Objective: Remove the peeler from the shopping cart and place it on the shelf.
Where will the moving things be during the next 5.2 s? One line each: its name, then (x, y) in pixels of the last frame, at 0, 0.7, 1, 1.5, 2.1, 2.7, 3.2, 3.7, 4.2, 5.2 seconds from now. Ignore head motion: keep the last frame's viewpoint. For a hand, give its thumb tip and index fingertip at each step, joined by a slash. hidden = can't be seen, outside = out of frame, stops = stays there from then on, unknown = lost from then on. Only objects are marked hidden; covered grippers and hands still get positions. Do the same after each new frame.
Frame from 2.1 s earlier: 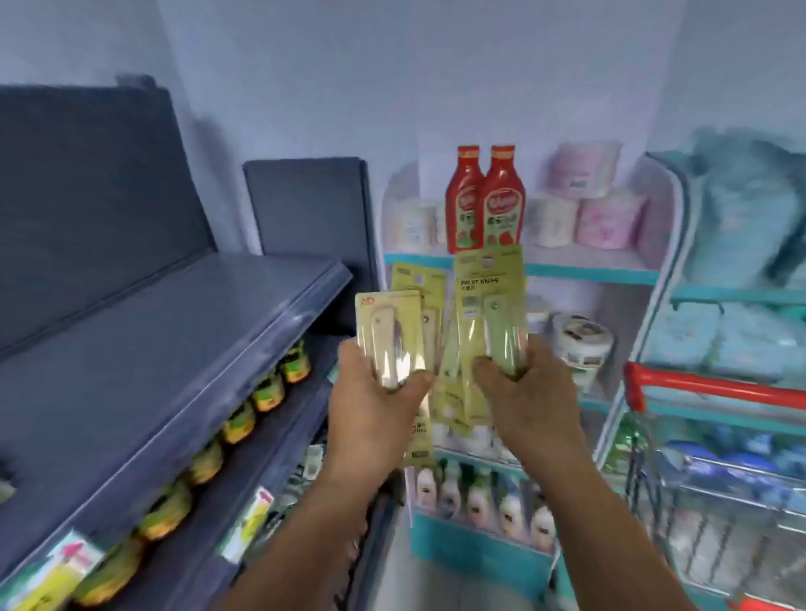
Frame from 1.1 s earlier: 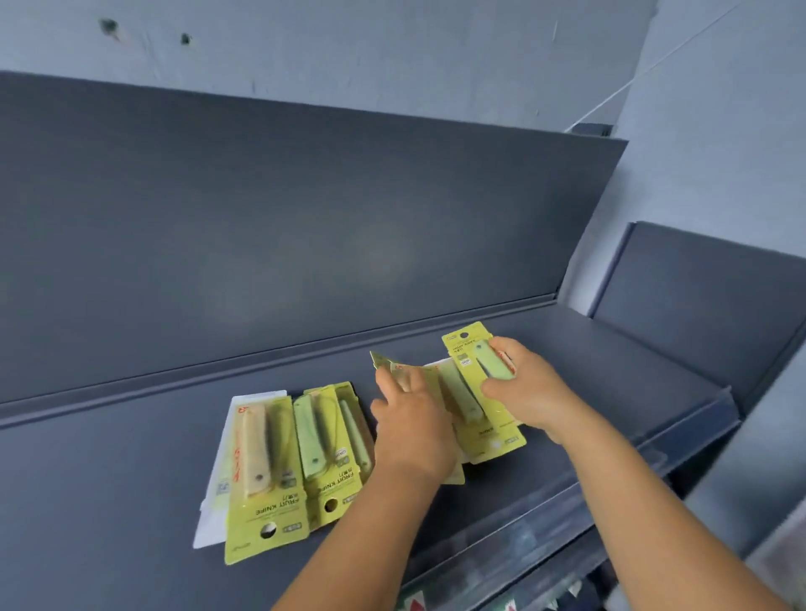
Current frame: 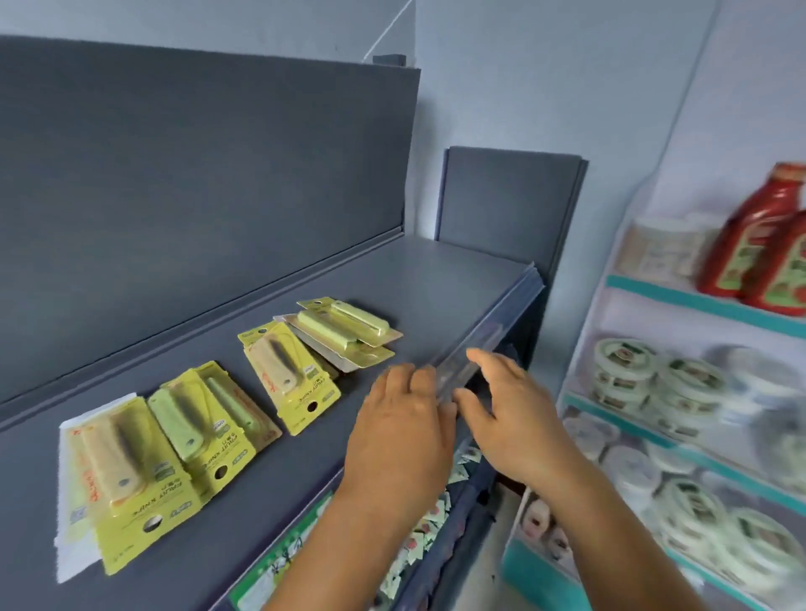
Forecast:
green knife on yellow card: hidden outside outside outside outside outside outside outside outside (408, 284)
beige knife on yellow card: hidden outside outside outside outside outside outside outside outside (466, 297)
left hand: (453, 388)/(434, 353) outside outside outside outside outside outside outside outside (426, 316)/(394, 278)
right hand: (455, 383)/(463, 340) outside outside outside outside outside outside outside outside (483, 307)/(488, 277)

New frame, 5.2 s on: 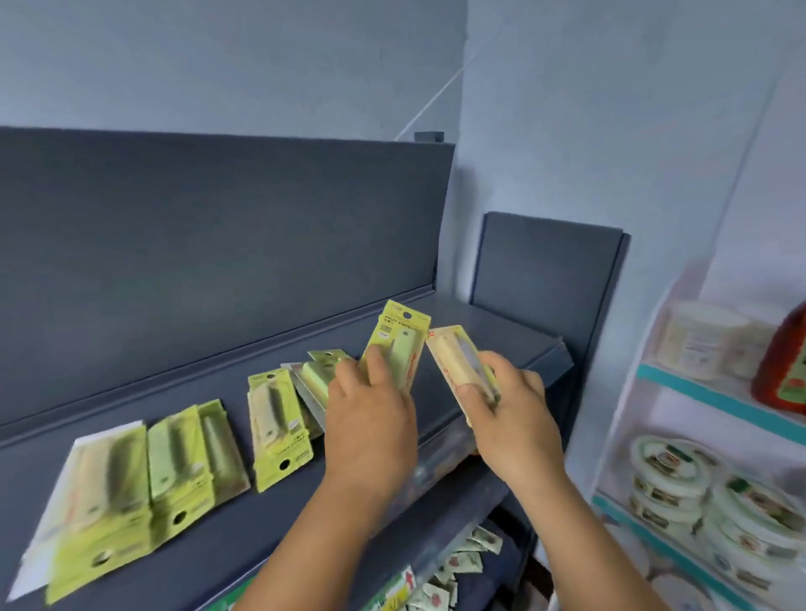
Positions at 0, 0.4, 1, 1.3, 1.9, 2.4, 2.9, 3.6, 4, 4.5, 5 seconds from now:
beige knife on yellow card with white back: (50, 523) (50, 523) (50, 523) (50, 523) outside outside outside outside outside outside outside
beige knife on yellow card: (105, 504) (105, 504) (105, 504) (105, 504) (19, 533) outside outside (94, 445) (90, 449) (31, 493) (59, 490)
green knife on yellow card: (395, 348) (355, 355) (342, 369) (376, 366) stops
beige knife on yellow card: (461, 365) (398, 363) (375, 362) (405, 361) stops
left hand: (402, 383)/(378, 342) (376, 391)/(362, 361) (358, 370)/(336, 337) (229, 415)/(199, 376) (64, 539)/(24, 511) outside outside outside outside outside (9, 575)/outside
right hand: (467, 380)/(477, 349) (417, 356)/(407, 340) (374, 354)/(372, 333) (251, 391)/(248, 381) (153, 478)/(144, 464) (75, 492)/(54, 492) (14, 488)/(62, 413) (96, 405)/(126, 371) (111, 429)/(128, 404) (43, 478)/(114, 459) (59, 491)/(65, 493)

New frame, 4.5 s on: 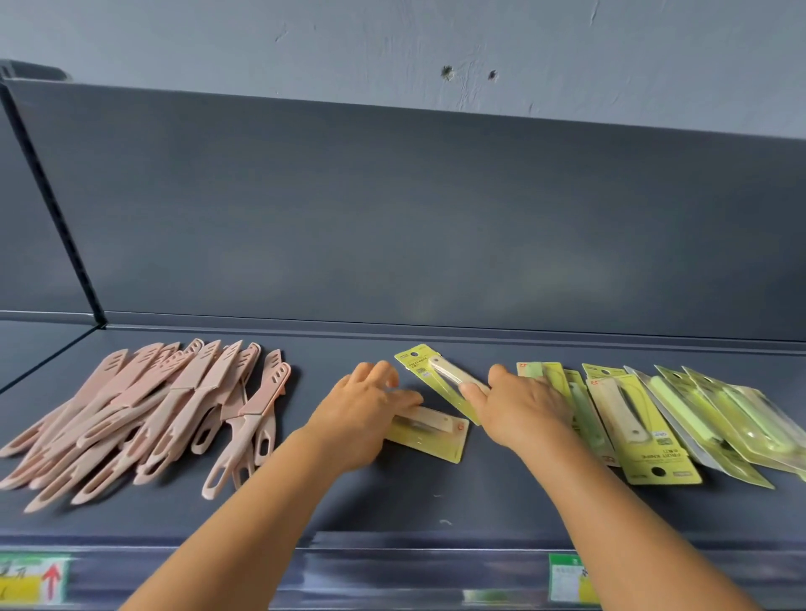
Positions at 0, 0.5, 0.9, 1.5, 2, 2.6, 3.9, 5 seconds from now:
beige knife on yellow card with white back: (422, 428) (410, 395) (425, 382) (427, 368) stops
beige knife on yellow card: (443, 379) (460, 386) (465, 382) (466, 371) (472, 369) stops
green knife on yellow card: (544, 388) (544, 388) (544, 388) (544, 388) (544, 388) (575, 389) (527, 367) (519, 370)
green knife on yellow card: (589, 418) (589, 418) (589, 418) (589, 418) (602, 414) (616, 409) hidden hidden
left hand: (371, 415)/(424, 384) (452, 429)/(433, 386) (446, 415)/(443, 368) (444, 393)/(444, 351) (485, 397)/(485, 344) (615, 420)/(573, 387) (509, 385)/(494, 374) (537, 392)/(540, 367)
right hand: (467, 375)/(495, 383) (475, 390)/(467, 391) (483, 398)/(467, 392) (491, 401)/(466, 375) (525, 387)/(511, 346) (618, 397)/(585, 385) (534, 356)/(540, 355) (618, 413)/(605, 400)

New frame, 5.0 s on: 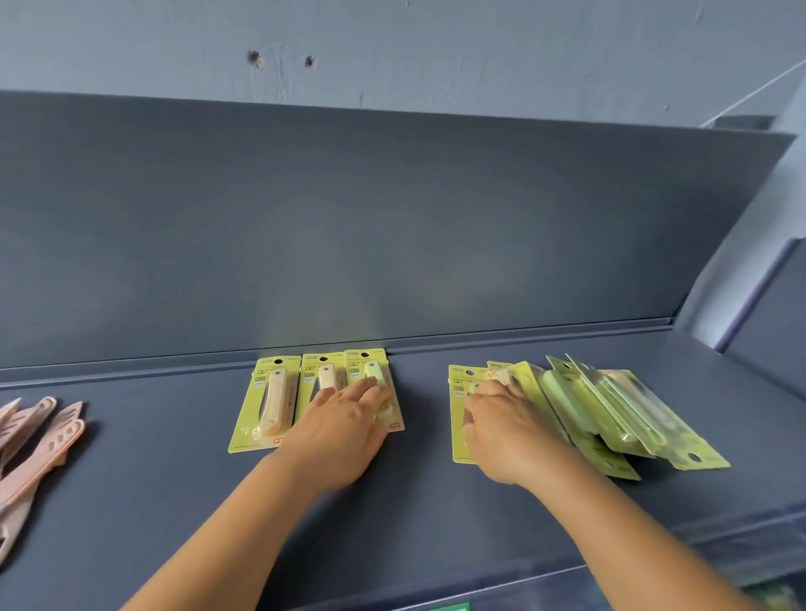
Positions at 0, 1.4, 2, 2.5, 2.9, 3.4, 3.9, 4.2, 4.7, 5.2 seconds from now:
beige knife on yellow card: hidden (485, 398) (522, 402) (482, 382) (471, 383) (460, 377) (468, 381) stops
beige knife on yellow card: (471, 409) (471, 409) (471, 409) (471, 409) (471, 409) (471, 409) (508, 375) (512, 375) (499, 371) (515, 362)
green knife on yellow card: (577, 416) (577, 416) (577, 416) (577, 416) (577, 416) (577, 416) (577, 416) (577, 416) (577, 416) (629, 403)
green knife on yellow card: (627, 407) (627, 407) (627, 407) (627, 407) (627, 407) (627, 407) (627, 407) (627, 407) (627, 407) (646, 391)
left hand: (386, 414)/(394, 383) (516, 443)/(498, 409) (505, 445)/(524, 391) (443, 393)/(481, 354) (452, 399)/(453, 383) (464, 402)/(466, 367) (491, 412)/(491, 382) (488, 409)/(492, 378) (488, 406)/(494, 376) (595, 416)/(582, 371)
right hand: (473, 423)/(465, 409) (530, 408)/(508, 387) (552, 387)/(521, 349) (491, 387)/(483, 360) (479, 369)/(483, 368) (465, 362)/(469, 352) (517, 398)/(498, 366) (531, 397)/(504, 372) (515, 391)/(492, 365) (626, 382)/(595, 363)

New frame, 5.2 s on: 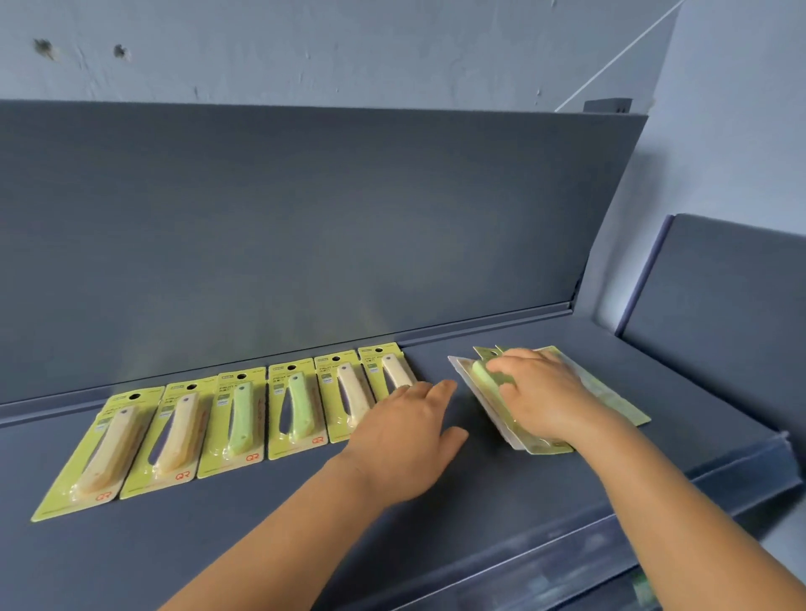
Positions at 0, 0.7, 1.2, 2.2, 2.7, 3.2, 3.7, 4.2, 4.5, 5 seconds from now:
green knife on yellow card with white back: (485, 403) (465, 395) (456, 366) (448, 355) (455, 387) (471, 405) (437, 369) stops
green knife on yellow card: (506, 398) (497, 398) (497, 376) (502, 352) (521, 323) (479, 364) (477, 365) (465, 361) stops
green knife on yellow card: (538, 391) (538, 391) (538, 391) (538, 391) (538, 391) (538, 391) (538, 391) (538, 391) (538, 391) (539, 370)
green knife on yellow card: (558, 374) (560, 357) (564, 361) (573, 370) (573, 370) (573, 370) (573, 370) (573, 370) (556, 362) (577, 348)
left hand: (463, 419)/(455, 372) (458, 397)/(462, 408) (446, 368)/(446, 371) (438, 336)/(439, 336) (446, 345)/(438, 333) (507, 406)/(469, 370) (479, 395)/(458, 355) (472, 390)/(455, 351) (476, 387)/(473, 342) (583, 409)/(553, 364)
right hand: (504, 377)/(479, 360) (519, 373)/(501, 366) (499, 344)/(496, 341) (523, 320)/(526, 297) (533, 312)/(560, 291) (489, 369)/(483, 349) (477, 369)/(471, 363) (469, 368)/(461, 356) (526, 361)/(514, 340) (561, 359)/(542, 341)

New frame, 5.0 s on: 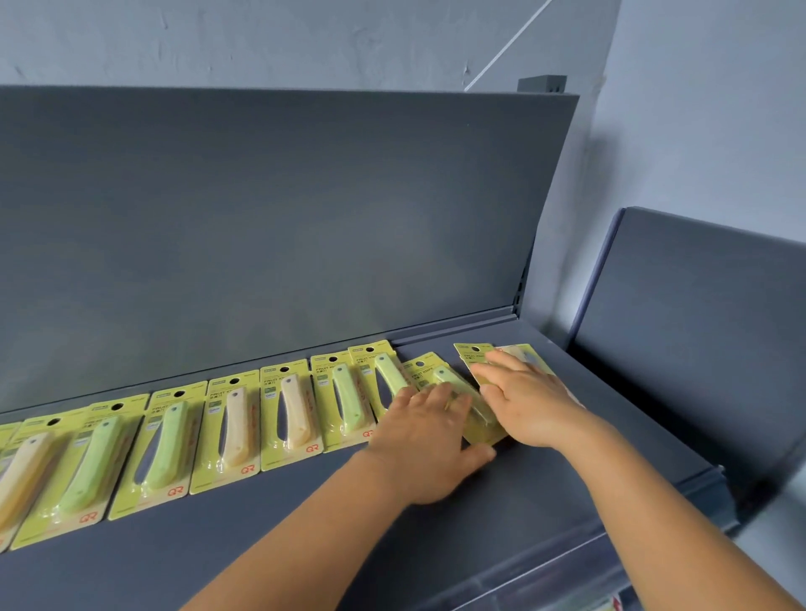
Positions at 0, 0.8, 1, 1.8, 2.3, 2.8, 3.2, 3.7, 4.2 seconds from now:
green knife on yellow card: (451, 394) (426, 363) (422, 360) (427, 365) stops
green knife on yellow card: (489, 372) (461, 356) (459, 352) (460, 348) (477, 357) stops
beige knife on yellow card: (539, 372) (539, 372) (539, 372) (539, 372) (530, 365) (546, 361) (586, 386) (628, 371) (537, 357)
left hand: (492, 443)/(470, 386) (460, 396)/(446, 354) (453, 393)/(435, 345) (428, 394)/(407, 352) (495, 405)/(498, 361) (515, 403)/(517, 352) (562, 396)/(570, 357) (605, 372)/(582, 377) (510, 388)/(496, 356)
right hand: (481, 379)/(467, 357) (472, 370)/(446, 344) (458, 363)/(440, 336) (435, 373)/(427, 339) (524, 372)/(529, 351) (569, 390)/(569, 370) (614, 401)/(590, 375) (608, 394)/(605, 369) (566, 375)/(535, 349)

